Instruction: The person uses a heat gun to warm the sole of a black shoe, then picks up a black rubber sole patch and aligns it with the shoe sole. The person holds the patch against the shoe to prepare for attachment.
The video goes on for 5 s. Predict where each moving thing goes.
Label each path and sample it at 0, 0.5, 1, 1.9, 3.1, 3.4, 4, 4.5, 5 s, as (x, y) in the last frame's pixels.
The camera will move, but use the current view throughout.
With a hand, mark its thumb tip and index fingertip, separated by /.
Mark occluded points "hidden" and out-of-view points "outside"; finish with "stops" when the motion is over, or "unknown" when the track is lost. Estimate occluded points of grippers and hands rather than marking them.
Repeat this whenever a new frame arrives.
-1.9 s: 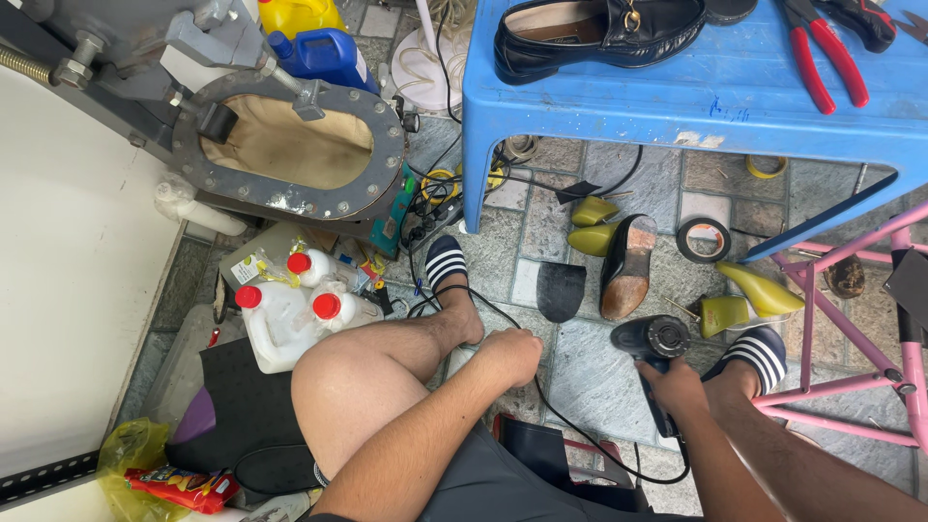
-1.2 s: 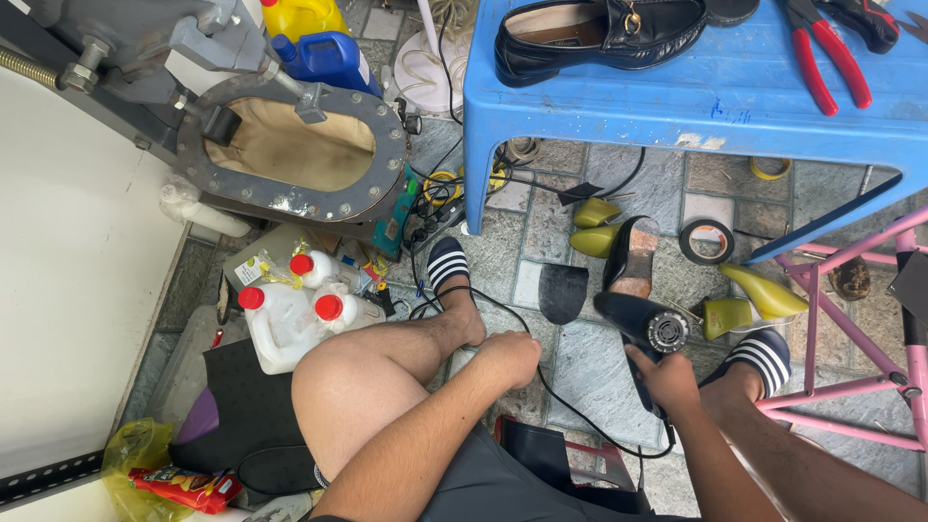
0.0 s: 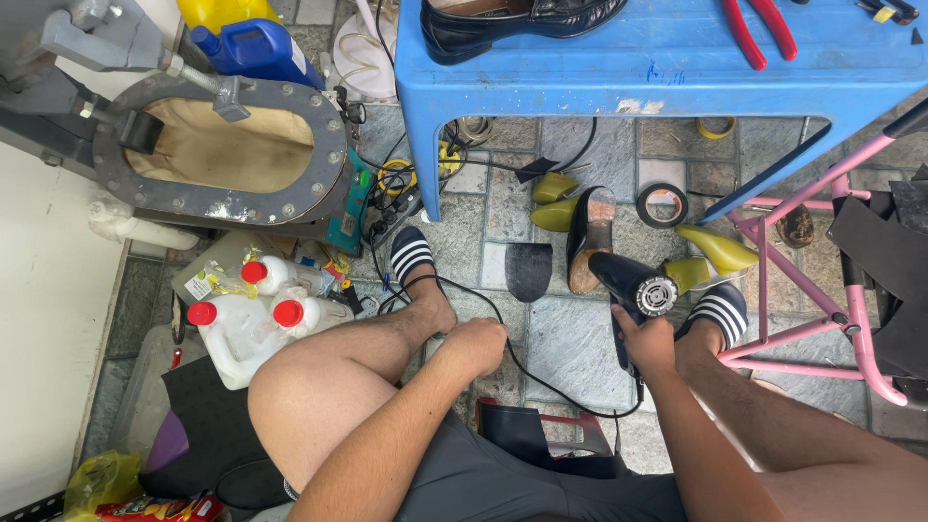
dark blue heat gun: (635, 291) (612, 304) (628, 319) (649, 285) (615, 318) (636, 315) (658, 298) (653, 284) (624, 284)
right hand: (614, 310)/(627, 327) (596, 326)/(613, 351) (608, 332)/(625, 346) (623, 297)/(631, 311) (596, 332)/(612, 343) (614, 323)/(630, 334) (633, 306)/(642, 314) (625, 295)/(633, 301) (600, 302)/(611, 313)

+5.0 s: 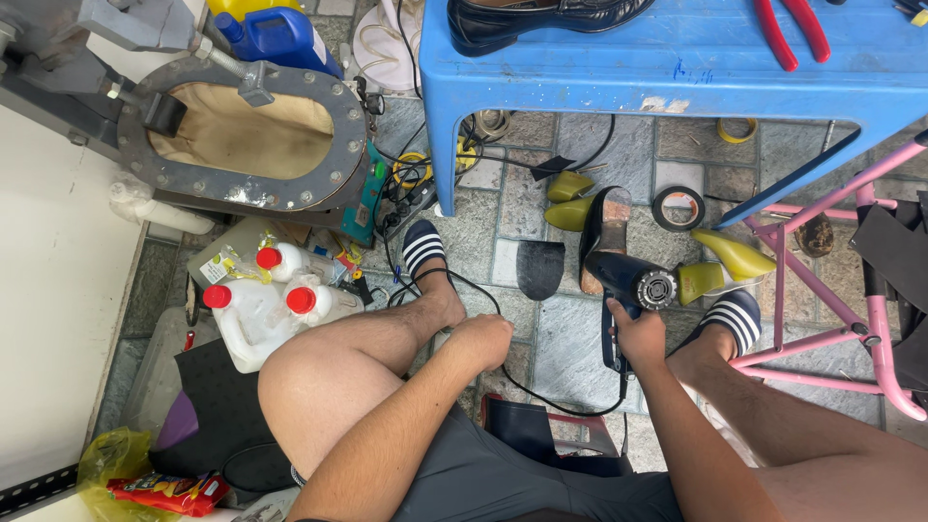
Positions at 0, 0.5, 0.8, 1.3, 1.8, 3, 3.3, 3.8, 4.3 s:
dark blue heat gun: (634, 284) (623, 303) (633, 309) (656, 292) (649, 298) (650, 298) (644, 282) (620, 308) (665, 297)
left hand: (485, 353)/(502, 337) (490, 353)/(503, 340) (490, 352)/(503, 341) (488, 355)/(500, 341) (394, 225)/(374, 210) (413, 207)/(386, 195) (479, 255)/(471, 252) (547, 373)/(537, 349) (514, 363)/(520, 348)
right hand: (609, 301)/(620, 313) (604, 323)/(618, 340) (616, 329)/(636, 340) (629, 310)/(641, 325) (625, 319)/(635, 345) (627, 317)/(634, 329) (620, 303)/(629, 321) (604, 329)/(619, 356) (637, 316)/(647, 336)

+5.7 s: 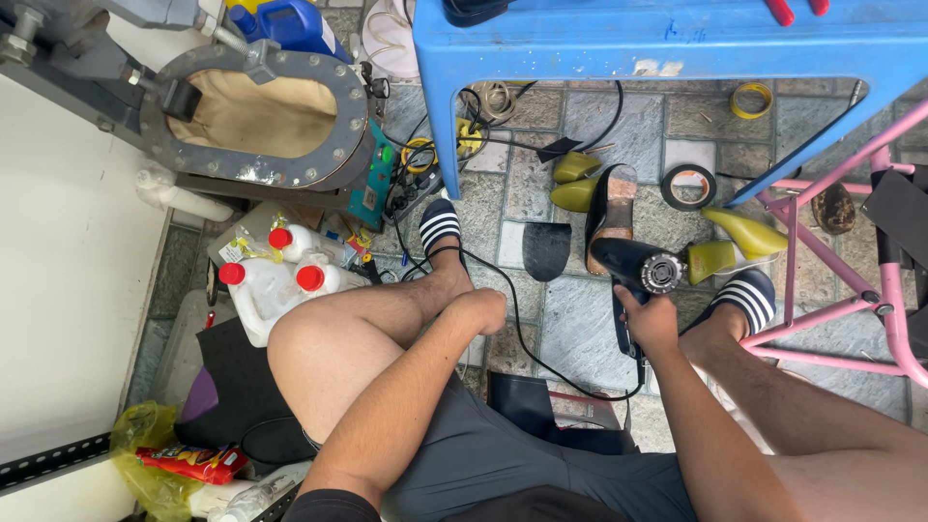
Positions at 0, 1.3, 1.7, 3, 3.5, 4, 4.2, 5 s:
dark blue heat gun: (638, 270) (650, 257) (662, 272) (673, 277) (681, 282) (668, 277) (655, 289) (687, 293)
left hand: (489, 320)/(489, 318) (485, 305)/(480, 294) (409, 151)/(410, 153) (439, 108)/(446, 118) (507, 274)/(489, 238) (557, 350)/(540, 334) (562, 352)/(545, 336) (557, 353)/(543, 342)
right hand: (617, 291)/(627, 303) (626, 274)/(635, 286) (639, 295)/(647, 314) (646, 298)/(654, 308) (653, 295)/(656, 308) (645, 298)/(652, 311) (634, 307)/(643, 317) (661, 305)/(672, 317)

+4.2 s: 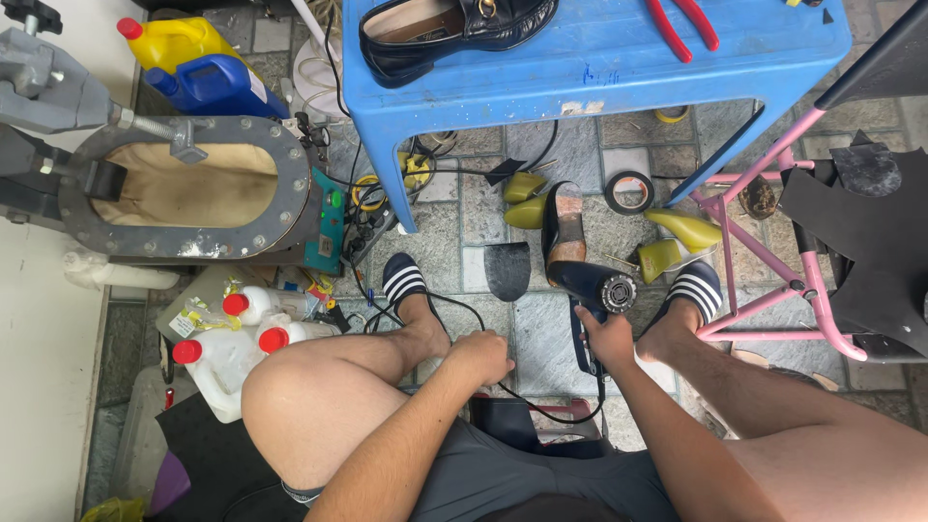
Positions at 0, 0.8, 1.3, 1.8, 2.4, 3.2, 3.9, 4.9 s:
dark blue heat gun: (594, 290) (624, 289) (616, 271) (587, 293) (611, 298) (623, 288) (620, 285) (611, 282)
left hand: (513, 366)/(497, 352) (508, 367)/(495, 357) (502, 368)/(490, 358) (505, 369)/(493, 360) (505, 369)/(494, 358) (505, 350)/(502, 337) (543, 291)/(560, 273) (528, 297)/(543, 278)
right hand: (577, 310)/(588, 318) (602, 304)/(615, 314) (592, 288)/(600, 297) (573, 316)/(591, 336) (596, 318)/(621, 320) (603, 307)/(611, 313) (601, 303)/(607, 334) (592, 299)/(598, 326)

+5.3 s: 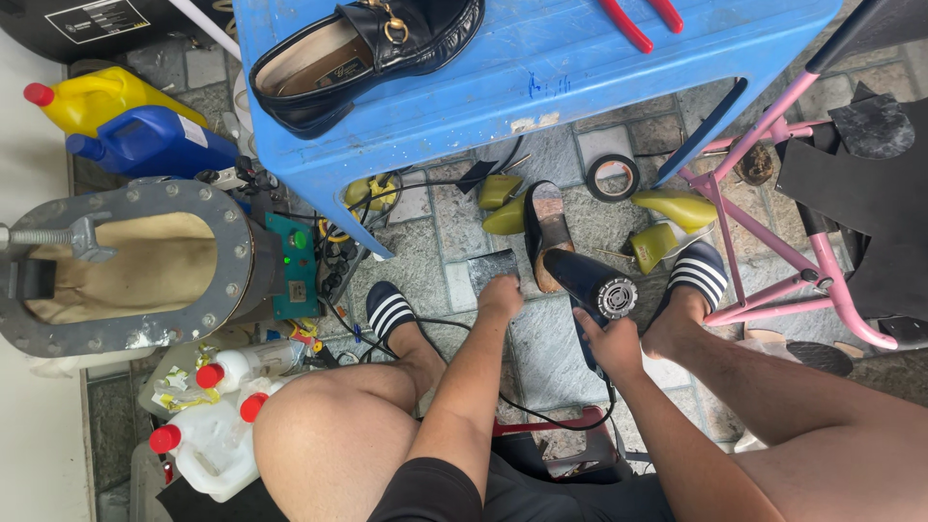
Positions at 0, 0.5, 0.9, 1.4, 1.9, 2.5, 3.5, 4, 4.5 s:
dark blue heat gun: (592, 289) (592, 320) (617, 289) (532, 276) (474, 284) (501, 283) (503, 273) (474, 284) (498, 290)
left hand: (514, 296)/(516, 289) (481, 319)/(483, 306) (492, 318)/(491, 312) (445, 292)/(443, 310) (445, 297)/(446, 316) (456, 303)/(454, 322) (464, 317)/(463, 319) (467, 318)/(466, 319) (472, 320)/(471, 321)
right hand: (576, 315)/(587, 336) (581, 341)/(602, 357) (598, 307)/(606, 317) (528, 297)/(555, 296) (488, 306)/(510, 291) (515, 306)/(538, 289) (514, 297)/(537, 280) (494, 304)/(514, 293) (517, 316)/(539, 302)

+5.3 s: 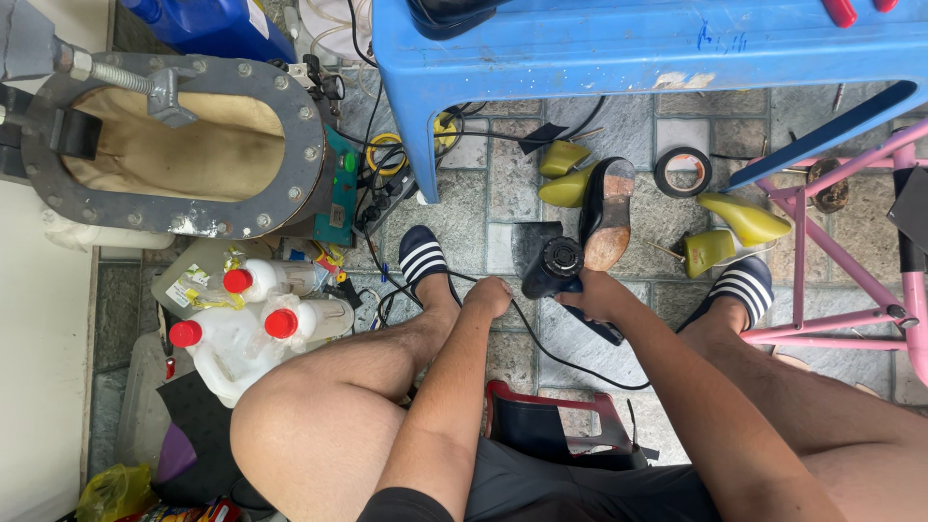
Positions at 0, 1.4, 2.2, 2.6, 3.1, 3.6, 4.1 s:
dark blue heat gun: (555, 268) (563, 245) (600, 362) (612, 392) (612, 392) (612, 392) hidden
black shoe with bare brown sole: (606, 215) (606, 215) (606, 215) (606, 215) (599, 213) (652, 254) (660, 435)
black rubber sole patch: (534, 245) (534, 245) (542, 252) (536, 249) (542, 251) (539, 193) (484, 441)
left hand: (508, 296)/(507, 296) (500, 293)/(505, 291) (530, 276)/(509, 266) (544, 264)/(503, 256) (544, 261)/(528, 256) (526, 212)/(522, 184) (509, 473)/(520, 360)
right hand: (555, 299)/(572, 288) (565, 278)/(578, 266) (594, 381)/(615, 363) (591, 298)/(632, 287) (580, 223)/(623, 217) (615, 255)/(688, 229) (605, 365)/(698, 336)

